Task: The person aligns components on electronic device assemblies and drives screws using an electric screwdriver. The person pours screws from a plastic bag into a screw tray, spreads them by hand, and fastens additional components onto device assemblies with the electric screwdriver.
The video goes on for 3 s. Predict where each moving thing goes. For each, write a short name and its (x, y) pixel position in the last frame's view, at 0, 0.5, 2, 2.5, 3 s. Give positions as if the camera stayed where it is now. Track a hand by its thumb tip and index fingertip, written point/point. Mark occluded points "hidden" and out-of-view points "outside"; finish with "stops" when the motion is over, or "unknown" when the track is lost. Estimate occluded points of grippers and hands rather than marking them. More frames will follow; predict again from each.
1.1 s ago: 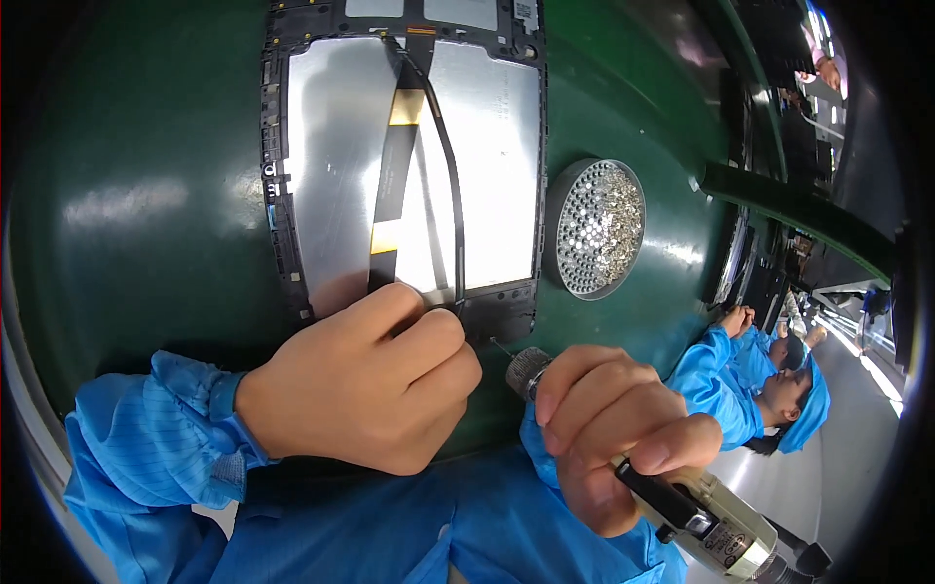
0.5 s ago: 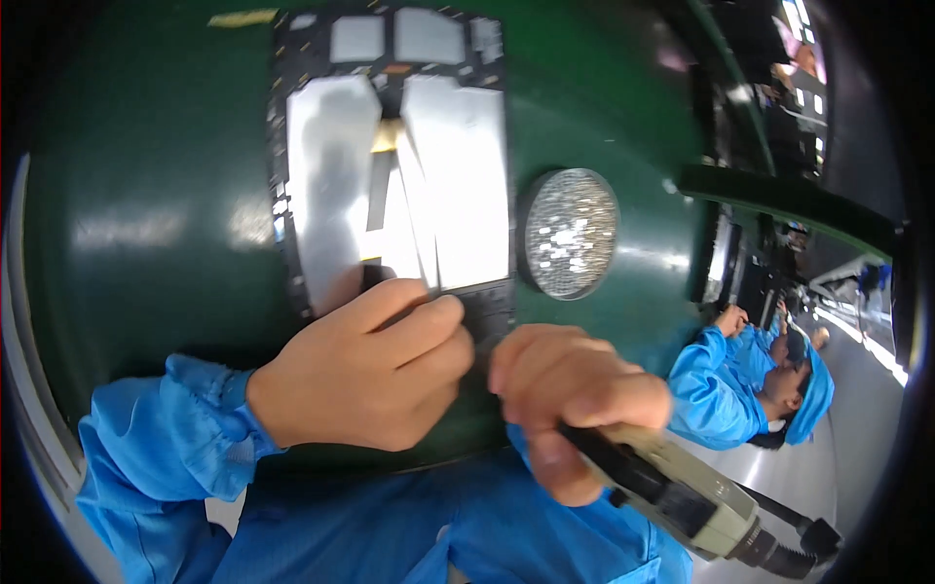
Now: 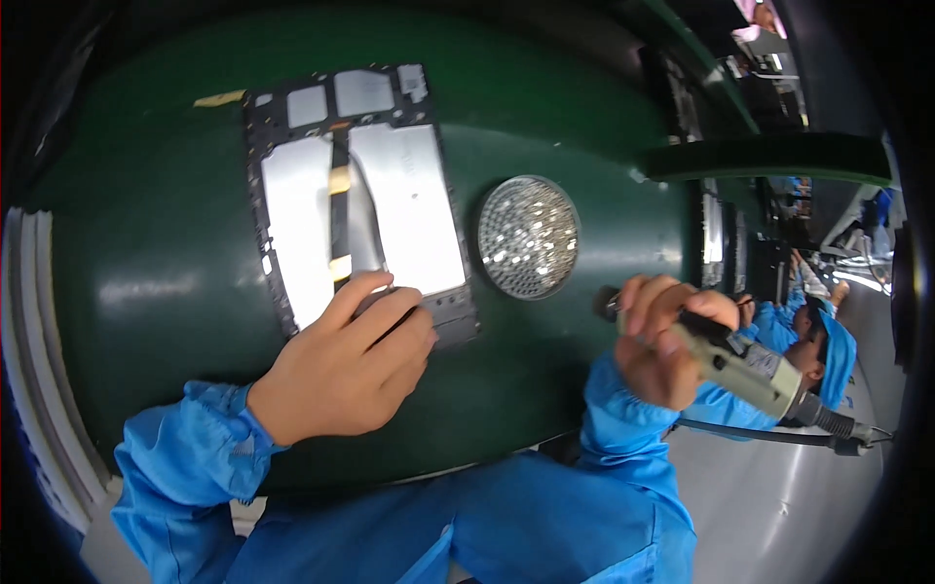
electric screwdriver: (730, 362) (735, 338) (658, 239) (711, 288) (710, 302)
black and silver tablet assembly: (358, 204) (356, 201) (750, 251) hidden hidden
black and silver tablet assembly: hidden hidden hidden (373, 160) (349, 219)
left hand: (413, 359)/(414, 342) (400, 354)/(401, 344) (577, 66)/(612, 70) (303, 280)/(347, 224) (309, 375)/(325, 318)
right hand: (669, 344)/(705, 297) (682, 326)/(715, 281) (629, 254)/(648, 230) (663, 271)/(682, 250) (654, 288)/(676, 244)

